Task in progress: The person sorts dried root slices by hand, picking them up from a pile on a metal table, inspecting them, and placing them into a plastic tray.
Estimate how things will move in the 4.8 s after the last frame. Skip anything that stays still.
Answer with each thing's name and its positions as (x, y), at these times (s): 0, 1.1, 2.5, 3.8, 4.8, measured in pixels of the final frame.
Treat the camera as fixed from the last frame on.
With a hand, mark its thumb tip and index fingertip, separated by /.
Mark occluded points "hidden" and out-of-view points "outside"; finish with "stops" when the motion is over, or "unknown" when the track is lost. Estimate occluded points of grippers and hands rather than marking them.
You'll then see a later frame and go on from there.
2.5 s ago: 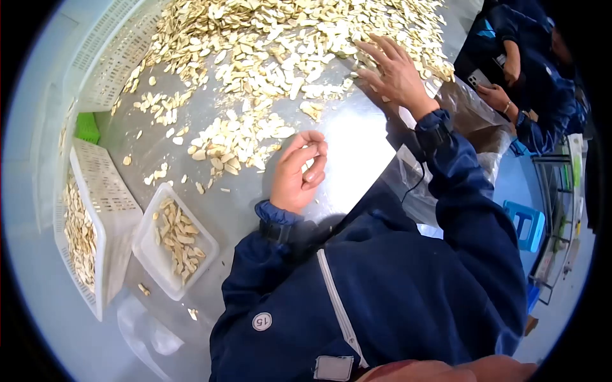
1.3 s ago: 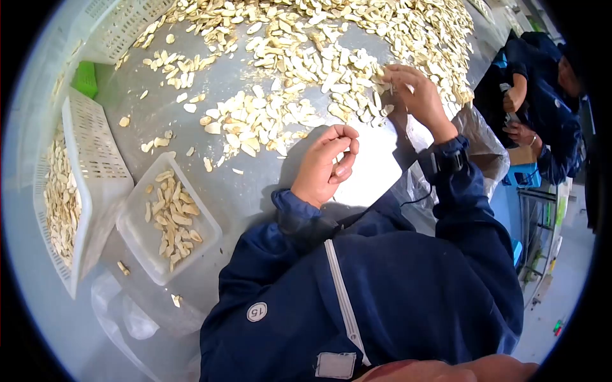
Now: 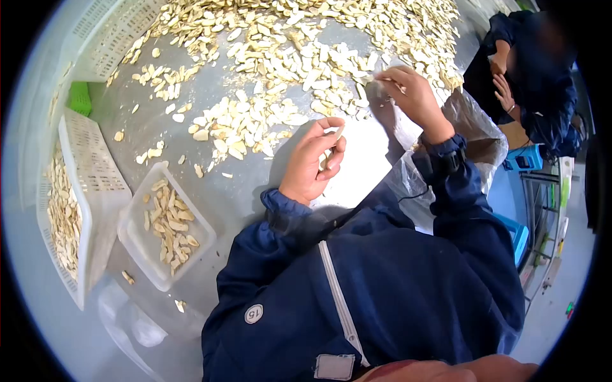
left hand: (332, 136)/(343, 126) (320, 131)/(325, 136) (326, 131)/(333, 133) (325, 129)/(335, 131) (332, 129)/(343, 133)
right hand: (385, 83)/(381, 78) (368, 87)/(367, 77) (377, 86)/(374, 69) (374, 86)/(378, 77) (376, 116)/(367, 105)

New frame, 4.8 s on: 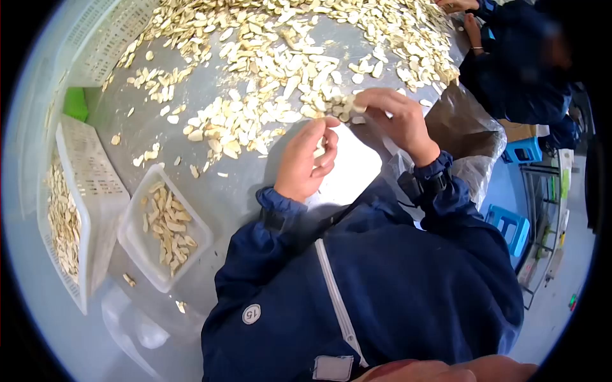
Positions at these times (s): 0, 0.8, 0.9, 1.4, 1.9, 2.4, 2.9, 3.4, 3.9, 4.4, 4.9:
handful of dried root slices: (319, 151) (311, 136) (311, 136) (312, 135) (304, 133) (312, 151) (308, 153) (304, 149) (308, 151) (313, 147) (328, 162)
left hand: (325, 125)/(337, 129) (329, 126)/(328, 131) (329, 127)/(328, 132) (330, 130)/(328, 133) (317, 122)/(319, 125) (305, 118)/(320, 123) (299, 121)/(314, 130) (299, 123)/(310, 128) (300, 121)/(314, 129) (303, 121)/(321, 123) (334, 139)/(343, 142)
right hand: (370, 111)/(360, 100) (346, 134)/(338, 122) (347, 136)/(340, 122) (347, 134)/(340, 122) (346, 140)/(333, 123) (386, 72)/(378, 64) (309, 116)/(290, 94) (315, 68)/(302, 60) (338, 75)/(338, 68) (322, 99)/(308, 80) (354, 81)/(357, 72)

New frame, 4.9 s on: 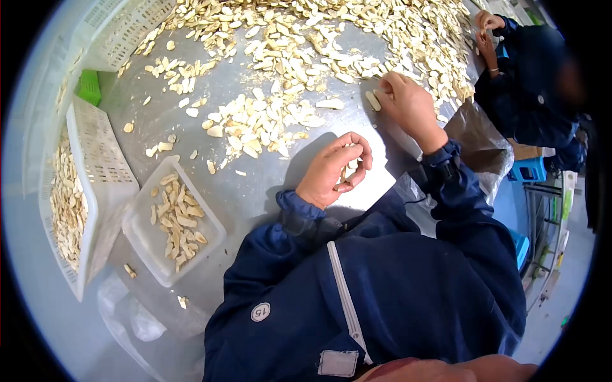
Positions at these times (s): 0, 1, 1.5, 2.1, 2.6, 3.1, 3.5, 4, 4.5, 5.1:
narrow dried root slice: hidden hidden hidden (368, 75) (191, 212) hidden hidden hidden hidden hidden
left hand: (358, 148)/(366, 151) (349, 135)/(361, 145) (348, 139)/(357, 144) (356, 141)/(364, 145) (356, 143)/(365, 149) (355, 145)/(361, 148) (354, 142)/(361, 148) (355, 143)/(362, 146) (355, 141)/(362, 148) (372, 159)/(377, 166)
right hand: (379, 92)/(382, 83) (366, 83)/(371, 83) (396, 107)/(391, 100) (372, 74)/(373, 70) (243, 155)/(201, 125) (411, 116)/(407, 102) (444, 112)/(443, 102) (402, 72)/(401, 65) (385, 68)/(383, 64) (255, 82)/(241, 59)

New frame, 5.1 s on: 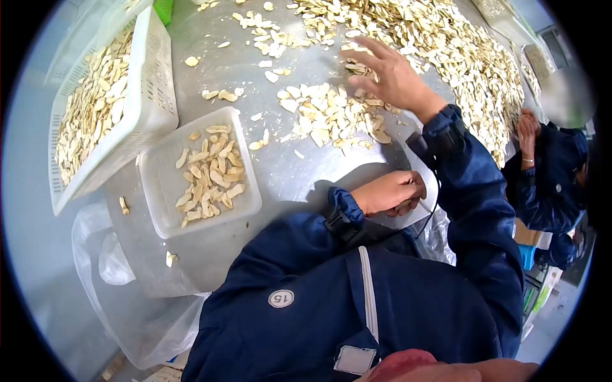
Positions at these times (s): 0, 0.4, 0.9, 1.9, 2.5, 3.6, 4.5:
handful of dried root slices: (402, 196) (404, 202) (404, 201) (399, 175) (399, 178) stops
left hand: (421, 189)/(422, 197) (422, 190)/(422, 198) (420, 186)/(421, 196) (393, 137)/(418, 161) (409, 158)/(418, 168) (403, 152)/(417, 167) (409, 157)/(412, 174)
right hand: (353, 80)/(348, 53) (434, 114)/(424, 96) (426, 129)/(419, 118) (421, 122)/(416, 120) (396, 79)/(397, 76) (438, 143)/(441, 127) (456, 153)/(457, 142)

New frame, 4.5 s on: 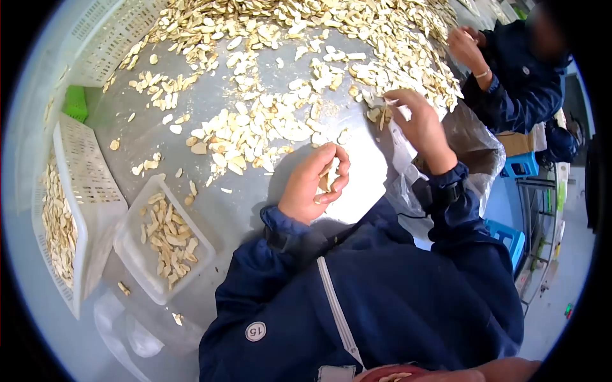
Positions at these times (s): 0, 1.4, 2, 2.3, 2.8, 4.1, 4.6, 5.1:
handful of dried root slices: (329, 176) (332, 179) (335, 178) (335, 179) (336, 180) (300, 164) (324, 180) (336, 191)
left hand: (329, 145)/(340, 161) (337, 149)/(344, 164) (339, 151)/(347, 164) (339, 150)/(347, 164) (340, 151)/(349, 165) (295, 134)/(308, 150) (328, 148)/(335, 157) (345, 160)/(351, 172)
right hand: (389, 110)/(387, 98) (411, 83)/(402, 69) (367, 104)/(362, 87) (399, 100)/(400, 89) (406, 91)/(408, 74) (325, 53)/(314, 29) (311, 103)/(288, 85) (301, 104)/(284, 88)

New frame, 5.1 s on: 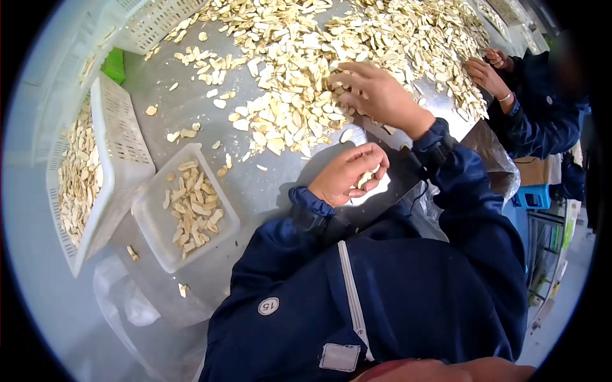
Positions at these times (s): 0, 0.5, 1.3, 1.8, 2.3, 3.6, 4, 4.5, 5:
thick dried root slice: hidden hidden hidden hidden (414, 56) (245, 128) hidden hidden hidden
left hand: (379, 154)/(383, 166) (384, 162)/(386, 174) (384, 158)/(387, 173) (384, 158)/(387, 173) (384, 161)/(386, 173) (387, 161)/(391, 170) (382, 168)/(389, 174) (382, 157)/(385, 169) (381, 154)/(384, 167)
right hand: (345, 99)/(333, 82) (387, 92)/(380, 82) (387, 95)/(384, 89) (384, 95)/(382, 88) (408, 55)/(412, 51) (254, 136)/(236, 115) (382, 104)/(377, 87) (427, 117)/(427, 107) (426, 119)/(428, 114)

